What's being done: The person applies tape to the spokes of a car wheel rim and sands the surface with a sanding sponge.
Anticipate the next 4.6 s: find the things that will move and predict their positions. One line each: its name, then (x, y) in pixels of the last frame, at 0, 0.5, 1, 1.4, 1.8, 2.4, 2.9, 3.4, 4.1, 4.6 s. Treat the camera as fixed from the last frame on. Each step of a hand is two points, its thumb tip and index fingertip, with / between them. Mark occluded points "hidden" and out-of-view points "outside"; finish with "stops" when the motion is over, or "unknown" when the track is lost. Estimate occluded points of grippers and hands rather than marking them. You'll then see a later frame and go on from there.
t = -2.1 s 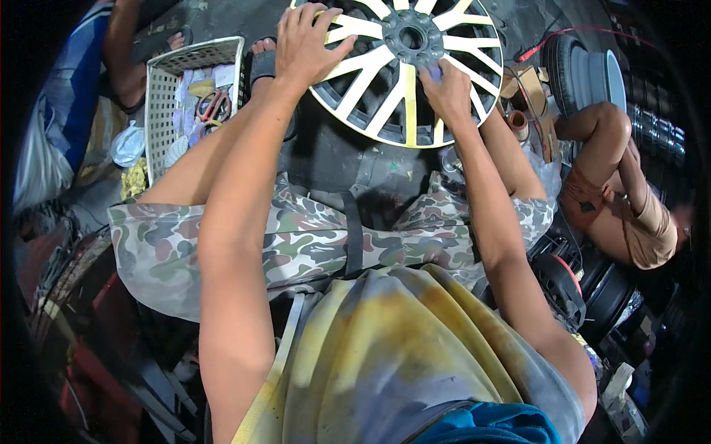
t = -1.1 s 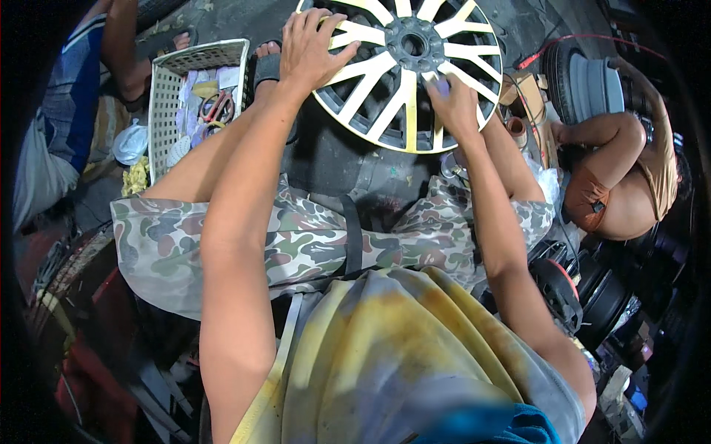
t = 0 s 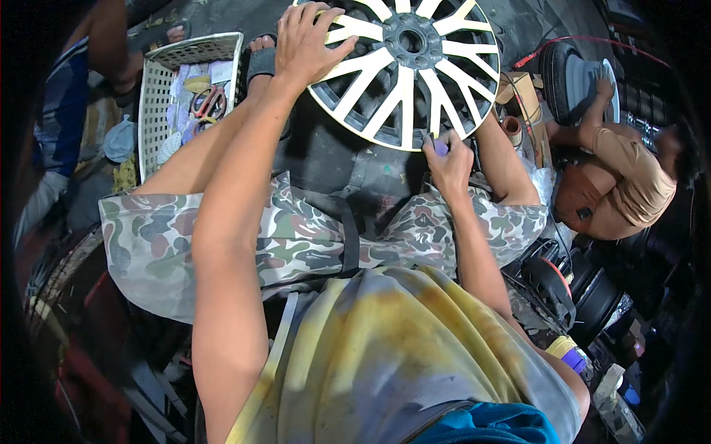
wheel rim with yellow-taped spokes: (411, 40) (416, 41) (412, 42) (409, 41) (409, 40) (417, 41) (412, 42) (404, 40) (383, 40) (410, 43)
purple sanding pad: (440, 145) (442, 117) (442, 126) (443, 126) (438, 135) (438, 96) (473, 73) (484, 88) (461, 76) (453, 97)
left hand: (352, 39)/(342, 11) (354, 40)/(345, 11) (355, 34)/(346, 7) (351, 38)/(342, 9) (348, 40)/(338, 12) (356, 35)/(347, 7) (347, 38)/(343, 10) (330, 37)/(326, 8) (288, 64)/(281, 79) (294, 15)/(272, 16)
right hand: (427, 132)/(439, 137) (430, 116)/(443, 119) (432, 108)/(444, 116) (429, 107)/(442, 116) (424, 118)/(440, 124) (427, 95)/(443, 98) (461, 63)/(476, 73) (481, 81)/(489, 83) (459, 71)/(463, 74) (449, 94)/(452, 93)

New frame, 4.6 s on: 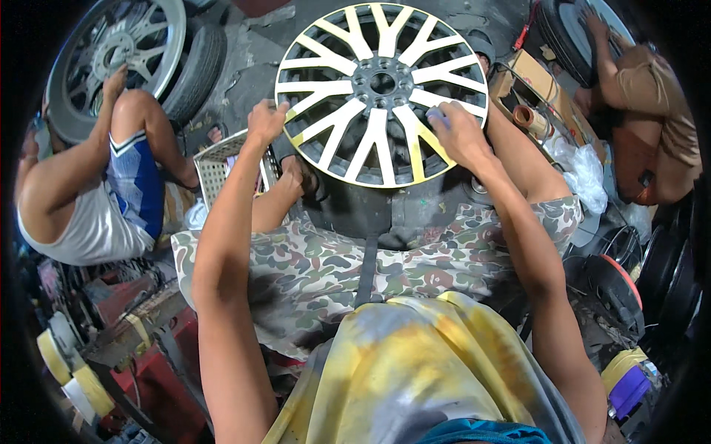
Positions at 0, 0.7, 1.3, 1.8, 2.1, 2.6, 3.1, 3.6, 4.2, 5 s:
purple sanding pad: (438, 117) (398, 147) (411, 144) (409, 157) (408, 161) (409, 148) (405, 142) (407, 168) (408, 170) (442, 151)
left hand: (286, 100)/(274, 104) (297, 87)/(289, 99) (300, 86)/(292, 95) (300, 85)/(294, 95) (301, 86)/(295, 95) (301, 85)/(293, 94) (298, 86)/(288, 95) (301, 86)/(292, 96) (302, 87)/(293, 98) (296, 93)/(287, 101)
right hand: (430, 116)/(436, 113) (385, 151)/(401, 148) (392, 145)/(411, 147) (391, 154)/(411, 153) (393, 159)/(410, 157) (391, 151)/(410, 149) (393, 155)/(408, 148) (393, 166)/(408, 160) (393, 169)/(407, 161) (429, 148)/(441, 156)

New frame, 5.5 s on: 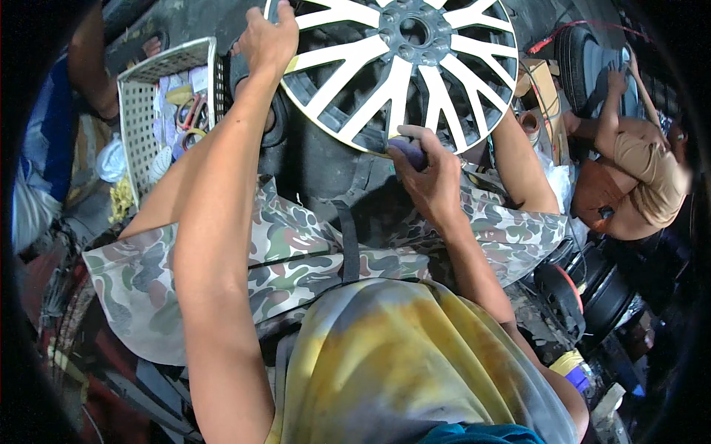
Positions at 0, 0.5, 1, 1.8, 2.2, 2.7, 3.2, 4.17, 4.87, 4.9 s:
purple sanding pad: (408, 152) (401, 160) (413, 159) (404, 161) (417, 157) (438, 159) (500, 144) (418, 82) (420, 93) (418, 81)
left hand: (277, 5)/(250, 12) (273, 5)/(244, 16) (344, 55)/(320, 38) (352, 54)/(329, 34) (386, 107)/(362, 86) (441, 130)/(422, 132) (411, 153)/(391, 133) (413, 309)/(401, 276) stops
right hand: (393, 149)/(403, 131) (394, 157)/(408, 138) (402, 163)/(416, 147) (403, 156)/(409, 151) (420, 156)/(418, 153) (447, 157)/(435, 143) (511, 133)/(496, 119) (426, 97)/(432, 96) (428, 96)/(427, 88) (427, 91)/(426, 83)

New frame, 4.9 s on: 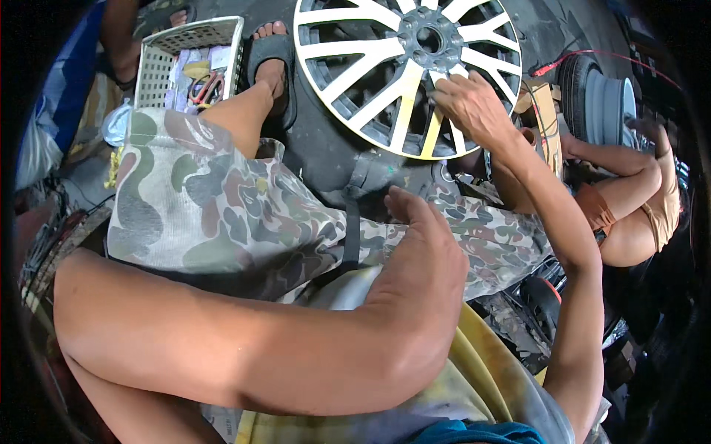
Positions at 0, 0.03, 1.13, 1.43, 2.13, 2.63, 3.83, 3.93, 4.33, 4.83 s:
purple sanding pad: (434, 100) (434, 88) (433, 120) (429, 127) (431, 145) (432, 124) (417, 163) (416, 144) (420, 156) (417, 161)
left hand: (407, 290)/(398, 257) (408, 290)/(399, 258) (403, 296)/(396, 263) (401, 292)/(396, 260) (397, 287)/(392, 255) (405, 301)/(397, 268) (411, 297)/(413, 263) (415, 305)/(417, 271) (414, 304)/(416, 266) (406, 286)/(400, 256)
right hand: (441, 103)/(442, 96) (441, 99)/(441, 91) (438, 122)/(442, 119) (444, 129)/(446, 128) (442, 143)/(440, 138) (433, 135)/(435, 127) (418, 167)/(419, 155) (417, 154)/(419, 152) (422, 155)/(427, 161) (415, 158)/(419, 152)

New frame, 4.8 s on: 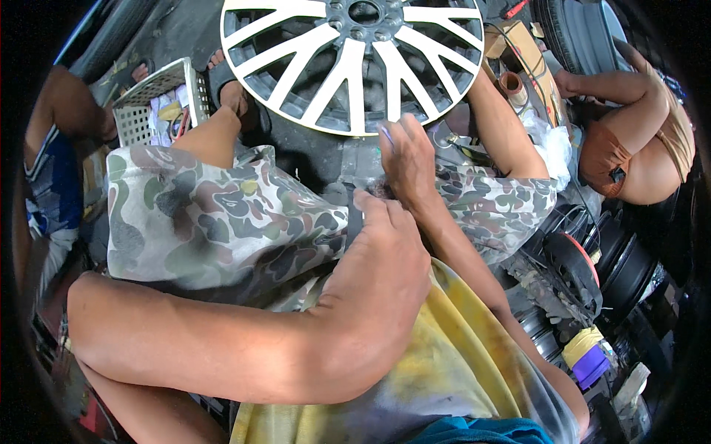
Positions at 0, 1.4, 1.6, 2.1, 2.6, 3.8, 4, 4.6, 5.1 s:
purple sanding pad: (387, 135) (398, 134) (383, 132) (385, 130) (441, 111) (421, 84) (424, 96) (432, 103) (417, 87)
left hand: (375, 270)/(364, 240) (371, 265)/(367, 239) (373, 267)/(367, 244) (371, 261)/(365, 243) (369, 262)/(361, 247) (360, 279)/(370, 238) (355, 264)/(360, 240) (353, 255)/(359, 238) (355, 251)/(359, 242)
right hand: (384, 133)/(386, 126) (390, 136)/(386, 126) (383, 132)/(380, 125) (384, 133)/(385, 127) (438, 109)/(436, 111) (416, 90)/(425, 83) (412, 94)/(425, 87) (422, 101)/(431, 93) (415, 91)/(422, 80)

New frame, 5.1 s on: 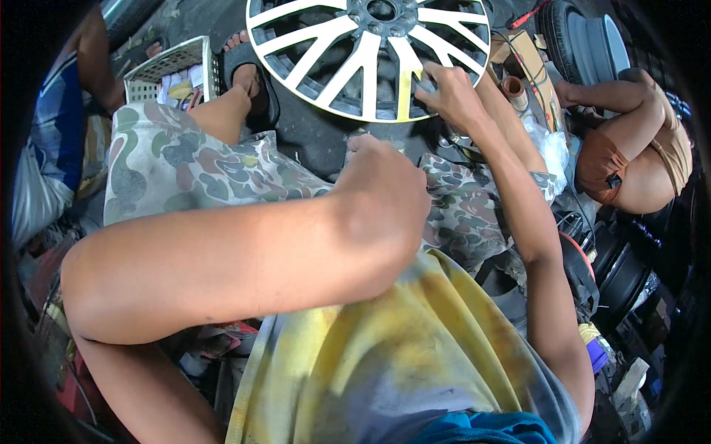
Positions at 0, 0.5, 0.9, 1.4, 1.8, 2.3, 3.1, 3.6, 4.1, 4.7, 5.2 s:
wheel rim with yellow-taped spokes: (381, 10) (381, 10) (368, 12) (367, 11) (365, 11) (362, 10) (366, 10) (371, 12) outside outside outside
purple sanding pad: (425, 83) (501, 99) (472, 87) (443, 112) (449, 103) (448, 98) (492, 50) (453, 51) (413, 62) (356, 86) (331, 81)
left hand: (365, 223)/(369, 215) (300, 71)/(280, 71) (267, 63)/(254, 82) (265, 64)/(257, 79) (260, 58)/(257, 65) (253, 60)/(254, 64) (253, 64)/(252, 68) (258, 56)/(259, 63) outside outside outside
right hand: (424, 87)/(431, 77) (501, 84)/(507, 83) (464, 81)/(477, 76) (436, 112)/(442, 98) (452, 103)/(454, 98) (454, 85)/(461, 78) (476, 47)/(486, 50) (439, 48)/(452, 52) (410, 64)/(418, 52) (344, 87)/(347, 78) (331, 82)/(333, 77)

